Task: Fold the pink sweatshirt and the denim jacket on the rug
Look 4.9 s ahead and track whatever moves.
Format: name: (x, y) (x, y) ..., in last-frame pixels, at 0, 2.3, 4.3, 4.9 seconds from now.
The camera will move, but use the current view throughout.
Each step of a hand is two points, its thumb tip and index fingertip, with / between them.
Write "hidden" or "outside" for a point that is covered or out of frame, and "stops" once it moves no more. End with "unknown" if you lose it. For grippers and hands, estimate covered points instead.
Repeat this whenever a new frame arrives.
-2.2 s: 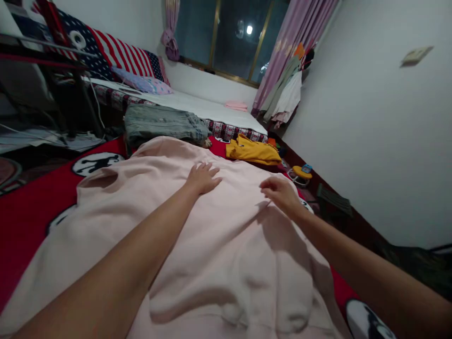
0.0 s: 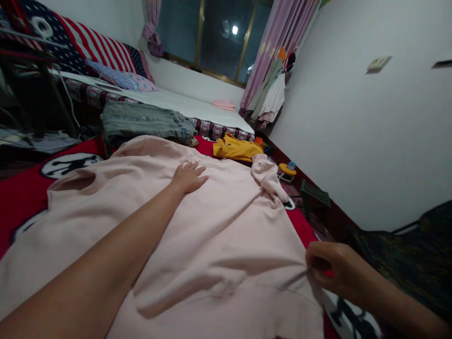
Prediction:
pink sweatshirt: (194, 231) (180, 222) (220, 219) (222, 218)
left hand: (207, 177)/(204, 168) (101, 124)/(79, 123) (199, 190)/(194, 174) (200, 193)/(197, 180)
right hand: (316, 274)/(310, 275) (220, 184)/(217, 180) (238, 176)/(247, 168) (235, 178)/(245, 169)

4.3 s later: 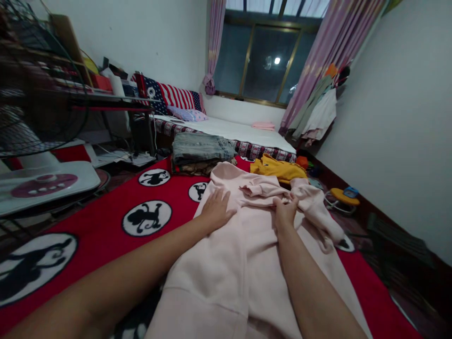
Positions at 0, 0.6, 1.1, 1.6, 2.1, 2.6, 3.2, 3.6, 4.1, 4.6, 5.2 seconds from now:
pink sweatshirt: (254, 240) (256, 240) (253, 237) (258, 236) (253, 226) (253, 221) (251, 225) (248, 242) (253, 237) (247, 235) (254, 234)
left hand: (236, 207)/(232, 191) (236, 210)/(234, 197) (236, 211)/(234, 197) (237, 211)/(235, 197) (239, 211)/(235, 196) (238, 212)/(236, 199) (238, 214)/(233, 196) (231, 212)/(234, 196) (221, 207)/(227, 200) (222, 198)/(225, 193) (217, 189)/(219, 183)
right hand: (276, 198)/(287, 190) (272, 199)/(284, 191) (262, 200)/(259, 187) (306, 193)/(317, 191) (220, 168)/(227, 155) (231, 168)/(231, 172) (222, 175)/(225, 169) (229, 202)/(224, 198) (177, 292)/(167, 288) (166, 300)/(154, 294) (200, 251)/(201, 244)

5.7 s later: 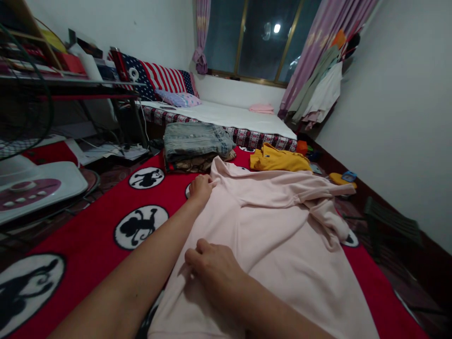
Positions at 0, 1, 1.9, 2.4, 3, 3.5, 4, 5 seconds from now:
pink sweatshirt: (258, 235) (244, 231) (249, 232) (245, 237) (259, 249) (255, 235) (250, 230) (252, 228)
left hand: (215, 184)/(212, 183) (207, 184)/(211, 182) (219, 188)/(220, 181) (219, 187)/(219, 179) (223, 197)/(221, 180) (223, 198)/(221, 181) (210, 186)/(212, 178) (218, 186)/(222, 185)
right hand: (192, 277)/(190, 268) (229, 188)/(225, 185) (226, 180)/(223, 173) (251, 198)/(243, 193) (241, 237)/(226, 232) unknown

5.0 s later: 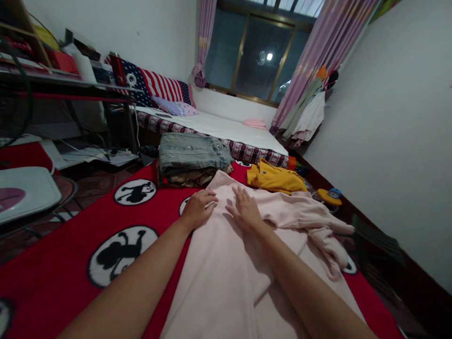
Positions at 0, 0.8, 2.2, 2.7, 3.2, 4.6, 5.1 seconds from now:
pink sweatshirt: (251, 252) (248, 254) (257, 267) (251, 252) (255, 263) (248, 257) (251, 263)
left hand: (215, 203)/(219, 202) (224, 189)/(224, 180) (233, 218)/(233, 204) (201, 187)/(206, 185) (217, 198)/(215, 191) (218, 206)/(214, 194) (218, 200)/(214, 189)
right hand: (230, 205)/(234, 190) (225, 212)/(228, 199) (312, 189)/(316, 194) outside/(214, 330) outside (296, 221)/(301, 210) (379, 220)/(350, 214)

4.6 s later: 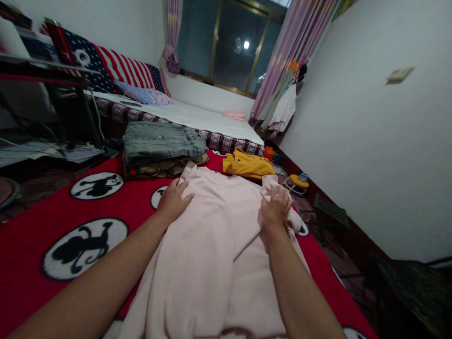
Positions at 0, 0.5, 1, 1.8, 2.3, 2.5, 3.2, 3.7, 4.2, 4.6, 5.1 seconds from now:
pink sweatshirt: (222, 235) (223, 238) (218, 248) (219, 255) (218, 253) (220, 254) (208, 249) (212, 238) (205, 235) (210, 246) (208, 252)
left hand: (192, 194)/(188, 182) (191, 187)/(187, 177) (174, 180)/(172, 169) (200, 226)/(220, 210) (197, 197)/(195, 190) (197, 200)/(190, 198) (189, 159)/(190, 151) (219, 215)/(219, 202) (213, 201)/(209, 208) (215, 208)/(211, 202) (213, 206)/(214, 208)
right hand: (264, 200)/(268, 190) (321, 190)/(302, 188) (252, 186)/(248, 188) (304, 313)/(300, 280) (303, 325)/(296, 292) (307, 317)/(293, 292) (249, 334)/(234, 304) (247, 194)/(245, 184) (239, 176)/(238, 177) (238, 190)/(239, 179) (236, 225)/(234, 215)

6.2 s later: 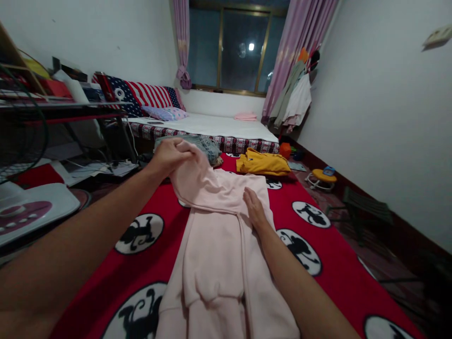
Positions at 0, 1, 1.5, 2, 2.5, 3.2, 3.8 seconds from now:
pink sweatshirt: (222, 237) (230, 231) (229, 236) (229, 233) (232, 244) (226, 240) (225, 243)
left hand: (191, 158)/(189, 157) (237, 212)/(239, 200) (227, 197)/(224, 191) (226, 201)/(229, 194) (250, 233)/(254, 211) (236, 202)/(239, 199) (237, 207)/(239, 202)
right hand: (246, 193)/(243, 188) (256, 204)/(249, 200) (243, 225)/(236, 204) (247, 218)/(241, 213) (246, 187)/(242, 184) (260, 236)/(244, 220) (261, 274)/(239, 263)

